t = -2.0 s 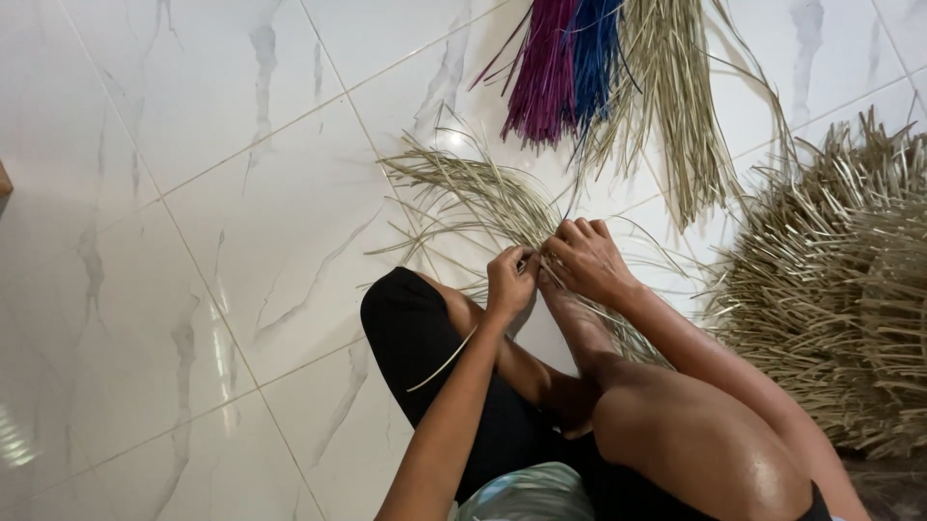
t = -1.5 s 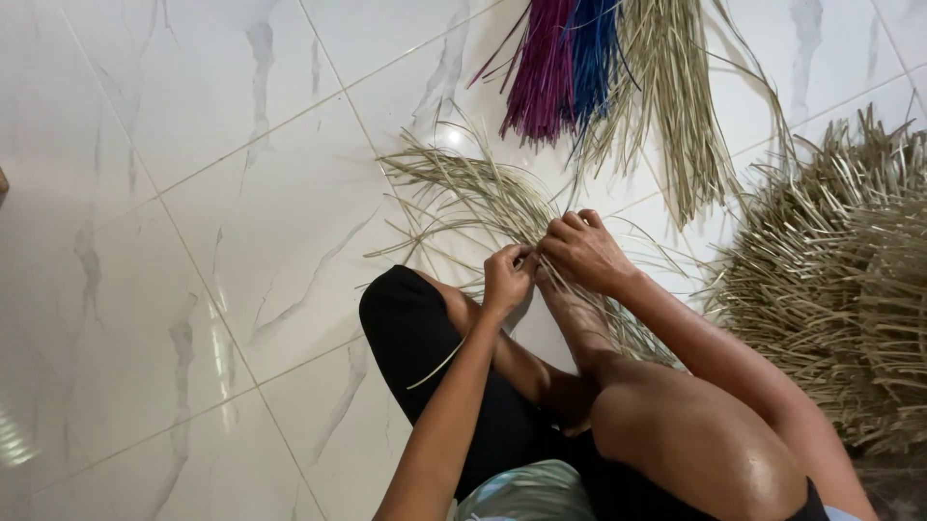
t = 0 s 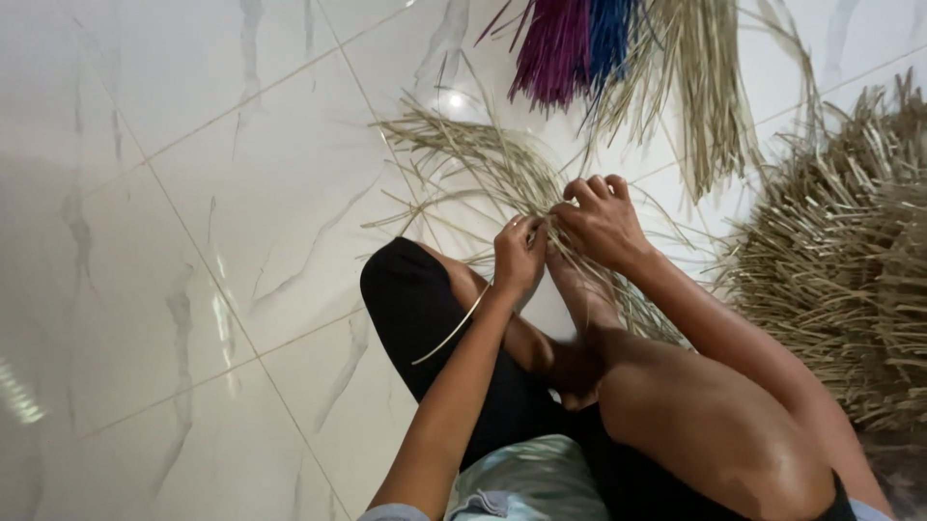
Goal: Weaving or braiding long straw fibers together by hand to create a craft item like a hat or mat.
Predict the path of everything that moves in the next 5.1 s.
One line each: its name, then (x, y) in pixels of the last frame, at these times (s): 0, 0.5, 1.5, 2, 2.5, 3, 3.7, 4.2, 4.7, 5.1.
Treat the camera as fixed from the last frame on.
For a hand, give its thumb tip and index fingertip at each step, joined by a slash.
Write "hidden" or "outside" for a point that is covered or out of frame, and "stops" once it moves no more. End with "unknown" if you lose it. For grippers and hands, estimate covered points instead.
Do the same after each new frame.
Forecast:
partly woven straw bundle: (550, 211) (555, 215) (560, 188) (554, 208) (535, 213) (545, 211) (546, 207) (551, 213) (537, 212) (542, 215)
left hand: (547, 226)/(547, 227) (549, 227)/(546, 228) (551, 197)/(545, 197) (555, 222)/(545, 222) (543, 227)/(529, 232) (520, 247)/(518, 254) (522, 251)/(492, 258) (573, 264)/(546, 250) (546, 226)/(531, 239) (547, 235)/(537, 238)
right hand: (557, 217)/(563, 214) (562, 250)/(564, 246) (590, 201)/(610, 168) (588, 239)/(585, 221) (543, 228)/(541, 225) (497, 288)/(491, 285) (487, 284)/(479, 286) (535, 177)/(538, 169) (551, 217)/(527, 197) (555, 229)/(541, 212)

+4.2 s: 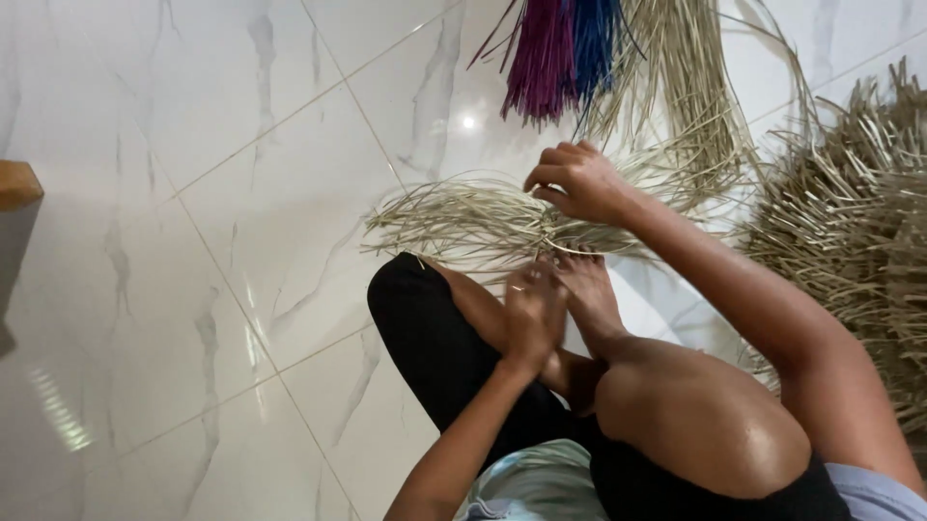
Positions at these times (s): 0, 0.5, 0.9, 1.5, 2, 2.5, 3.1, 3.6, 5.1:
left hand: (572, 278)/(545, 265) (545, 242)/(531, 254) (547, 250)/(537, 253) (554, 244)/(549, 242) (550, 241)/(548, 236) (543, 236)/(542, 227) (533, 236)/(534, 231) (537, 236)/(537, 230) (541, 231)/(544, 227)
right hand: (531, 195)/(533, 187) (551, 232)/(527, 213) (556, 244)/(542, 227) (560, 228)/(555, 216) (534, 219)/(544, 209) (542, 224)/(546, 216) (556, 255)/(553, 259) (568, 235)/(577, 233) (571, 242)/(575, 245)

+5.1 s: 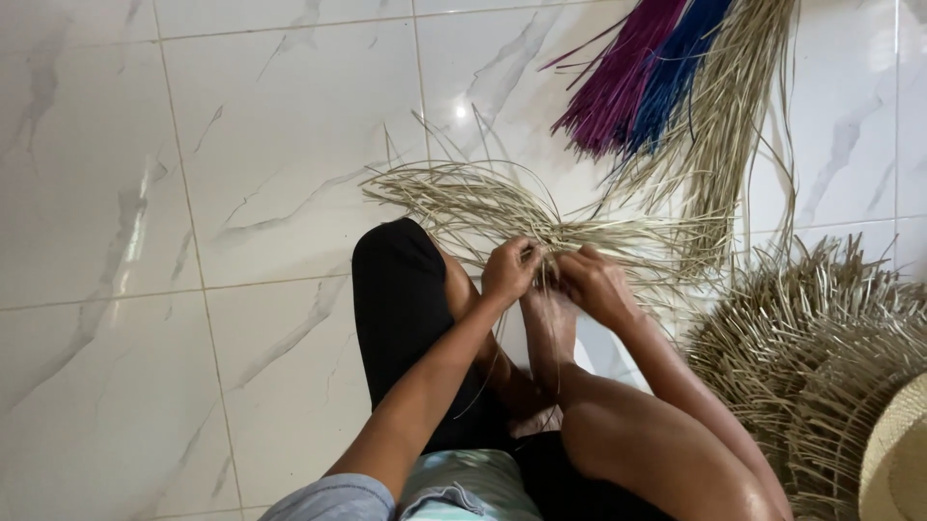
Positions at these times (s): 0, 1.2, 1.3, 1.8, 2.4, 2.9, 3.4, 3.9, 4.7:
left hand: (541, 253)/(541, 250) (549, 253)/(548, 253) (549, 253)/(547, 253) (553, 251)/(549, 253) (545, 259)/(546, 255) (551, 256)/(548, 251) (553, 255)/(545, 260) (551, 256)/(547, 260) (559, 269)/(557, 263)
right hand: (560, 274)/(563, 277) (561, 265)/(563, 265) (560, 265)/(562, 265) (560, 262)/(558, 251) (550, 247)/(552, 244) (557, 251)/(562, 246) (567, 281)/(563, 277) (560, 275)/(563, 270) (538, 246)/(543, 227)

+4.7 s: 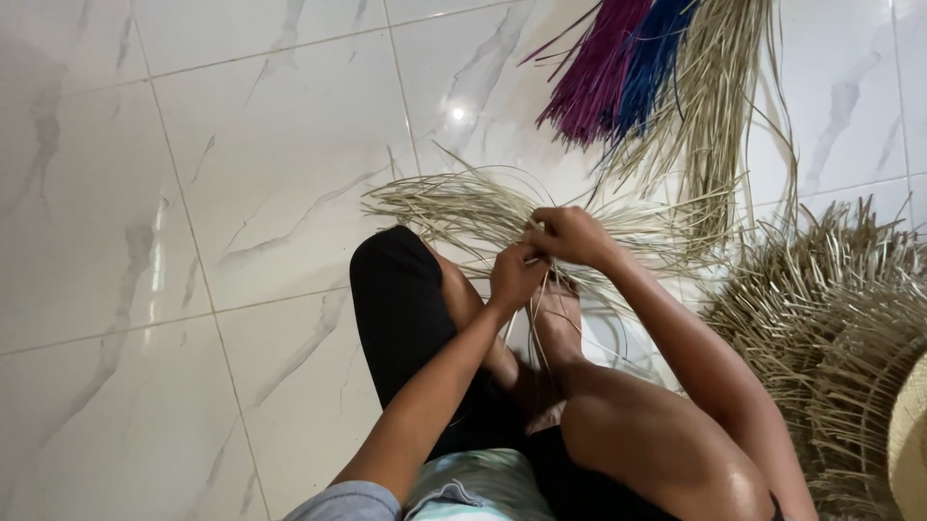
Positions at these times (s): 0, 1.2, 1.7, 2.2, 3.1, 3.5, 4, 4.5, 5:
partly woven straw bundle: (542, 240) (561, 247) (556, 241) (553, 242) (544, 241) stops
left hand: (551, 261)/(549, 255) (512, 267)/(514, 270) (550, 253)/(544, 259) (543, 255)/(527, 251) (538, 250)/(539, 245) (533, 251)/(536, 245) (533, 255)/(534, 249) (533, 253)/(534, 250) (529, 259)/(527, 254)
right hand: (528, 241)/(532, 220) (489, 282)/(492, 282) (554, 249)/(560, 252) (554, 261)/(553, 267) (545, 236)/(545, 233) (538, 236)/(537, 230) (545, 285)/(541, 276) (544, 271)/(540, 268) (541, 238)/(541, 238)

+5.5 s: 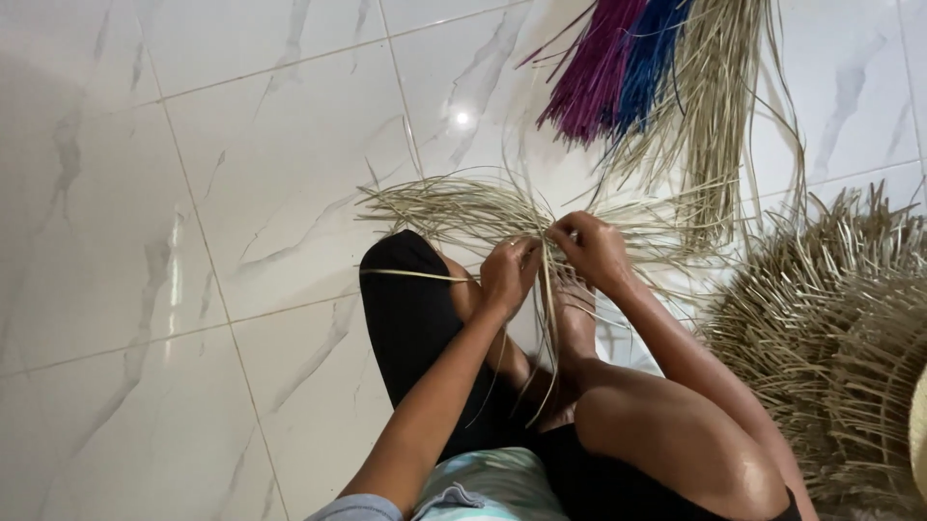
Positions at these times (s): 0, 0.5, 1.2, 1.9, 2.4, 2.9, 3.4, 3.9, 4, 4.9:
right hand: (551, 235)/(559, 230) (557, 253)/(559, 244) (551, 250)/(550, 247) (567, 267)/(562, 260) (533, 197)/(527, 183) (551, 245)/(545, 237) (551, 249)/(550, 241) (500, 327)/(487, 319) (511, 303)/(499, 294) (536, 238)/(535, 235)

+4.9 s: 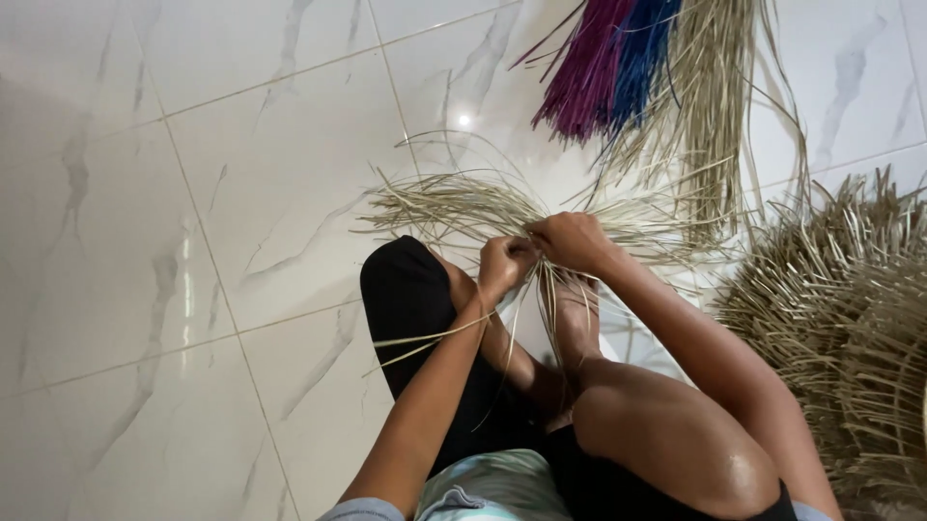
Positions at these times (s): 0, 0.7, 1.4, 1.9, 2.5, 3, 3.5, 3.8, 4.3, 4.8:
partly woven straw bundle: (537, 239) (537, 237) (549, 237) (549, 239) (550, 236) (547, 235) (550, 235) (551, 236) (552, 236) (559, 234)
right hand: (536, 238)/(536, 234) (535, 240)/(541, 241) (557, 254)/(555, 243) (551, 269)/(555, 270) (555, 264)/(551, 260) (550, 231)/(550, 231) (554, 268)/(555, 261) (557, 262)/(557, 260) (555, 268)/(559, 263) (552, 205)/(541, 198)

